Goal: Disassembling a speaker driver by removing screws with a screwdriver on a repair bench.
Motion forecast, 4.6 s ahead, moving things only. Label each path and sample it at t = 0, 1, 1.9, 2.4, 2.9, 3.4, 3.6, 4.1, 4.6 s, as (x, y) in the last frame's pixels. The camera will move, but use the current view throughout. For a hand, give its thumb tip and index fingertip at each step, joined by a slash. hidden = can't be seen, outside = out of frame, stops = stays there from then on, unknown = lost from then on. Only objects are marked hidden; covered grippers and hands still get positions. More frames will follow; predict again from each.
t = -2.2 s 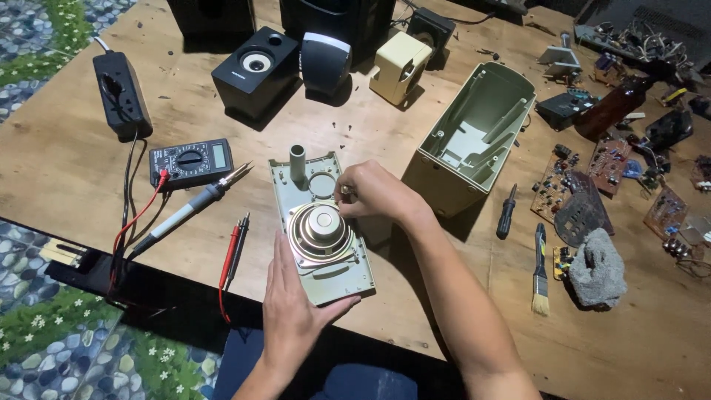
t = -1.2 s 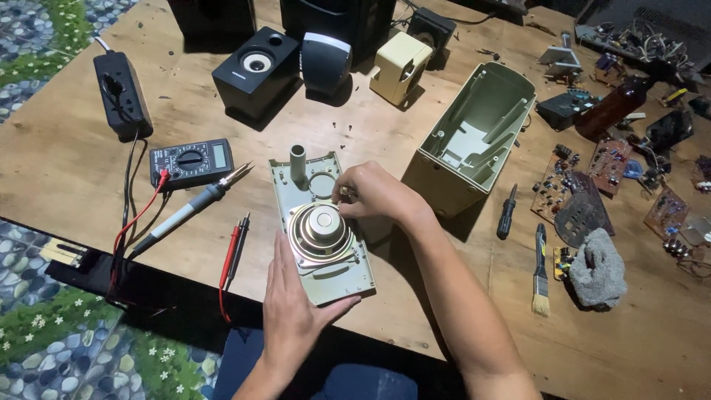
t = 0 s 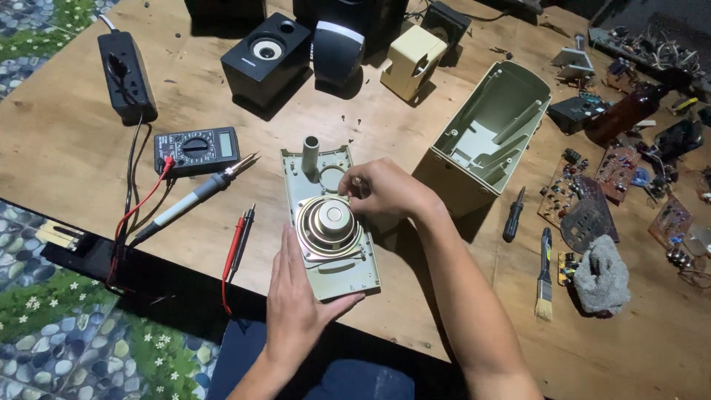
olive speaker front panel with driver: (330, 222) (330, 225) (336, 229) (348, 254) (354, 275) (312, 245) (322, 255) (321, 263) (316, 228)
slim screwdriver with brass cap: (362, 186) (366, 138) (357, 167) (345, 186) (351, 202) (416, 234) (413, 224) (411, 222) (371, 163)
left hand: (363, 295)/(288, 228) (365, 296)/(288, 230) (347, 310)/(282, 233) (318, 219)/(266, 159) (313, 230)/(309, 258) (265, 235)/(274, 265) (307, 256)/(301, 282) (363, 312)/(345, 339) (367, 247)/(360, 272)
right hand: (346, 209)/(343, 198) (359, 142)/(356, 147) (336, 176)/(340, 167) (330, 203)/(319, 186) (318, 227)/(315, 213) (321, 256)/(346, 220) (333, 231)/(350, 216) (330, 258)/(349, 229) (356, 152)/(344, 157)

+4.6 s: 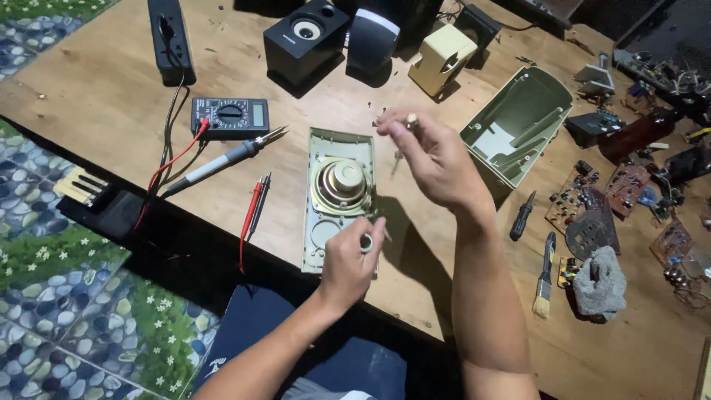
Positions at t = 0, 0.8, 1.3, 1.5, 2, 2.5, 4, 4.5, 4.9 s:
slim screwdriver with brass cap: (404, 140) (385, 132) (388, 134) (388, 134) (391, 134) (392, 135) (383, 147) stops
right hand: (392, 128)/(379, 132) (380, 119)/(380, 126) (383, 117)/(383, 125) (381, 118)/(383, 126) (384, 116)/(388, 127) (389, 125)/(392, 127) (384, 131)/(390, 129) (384, 140)/(393, 131) (385, 143)/(390, 131)

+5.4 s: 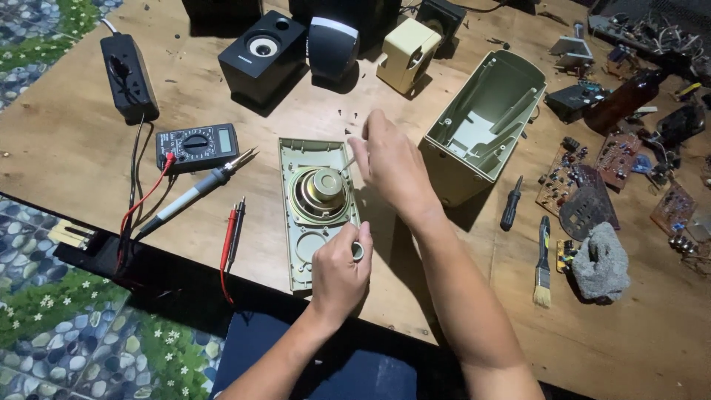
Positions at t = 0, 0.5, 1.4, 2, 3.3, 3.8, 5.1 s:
slim screwdriver with brass cap: (353, 160) (354, 160) (355, 159) (355, 159) (361, 127) (378, 180) (351, 178)
right hand: (352, 142)/(367, 139) (356, 149)/(364, 138) (352, 153)/(359, 137) (355, 152)/(356, 137) (359, 127)/(350, 119) (348, 177)/(347, 179) (334, 189)/(337, 182)

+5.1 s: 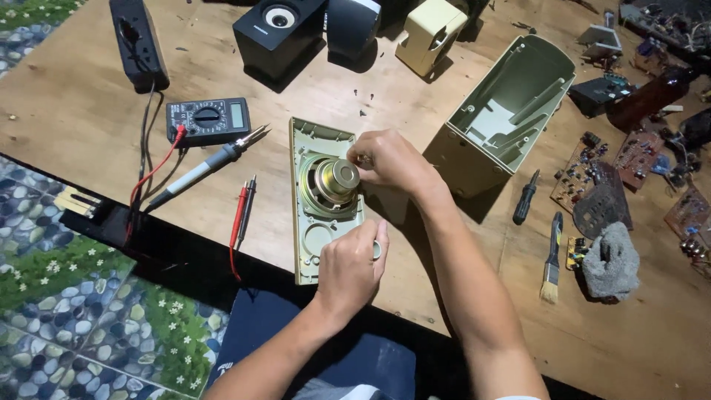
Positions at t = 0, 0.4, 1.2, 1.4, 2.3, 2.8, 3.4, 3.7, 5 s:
slim screwdriver with brass cap: (367, 162) (380, 160) (363, 159) (362, 158) (364, 155) (369, 150) (385, 132) (387, 125) (386, 156)
left hand: (385, 226)/(372, 252) (376, 225)/(364, 251) (373, 225)/(361, 249) (373, 225)/(362, 249) (373, 226)/(362, 248) (373, 226)/(362, 249) (372, 226)/(365, 245) (372, 224)/(363, 252) (372, 210)/(362, 237)
right hand: (348, 172)/(352, 165) (352, 170)/(355, 166) (347, 175)/(351, 164) (347, 173)/(349, 164) (347, 170)/(353, 158) (344, 167)/(358, 156) (374, 137)/(378, 131) (378, 130)/(382, 123) (388, 146)/(386, 147)

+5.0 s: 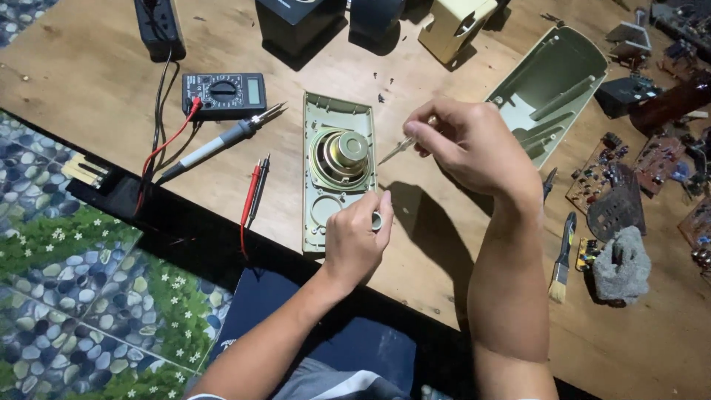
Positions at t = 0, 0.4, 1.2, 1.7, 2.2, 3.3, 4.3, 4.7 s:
slim screwdriver with brass cap: (408, 141) (396, 156) (388, 163) stops
left hand: (388, 196)/(376, 223) (385, 198)/(373, 225) (381, 206)/(373, 210) (377, 208)/(371, 212) stops
right hand: (411, 131)/(409, 132) (401, 151)/(395, 146) (393, 155)/(389, 153) (393, 154)/(389, 152) (392, 154)/(390, 154) (389, 161)/(387, 156) stops

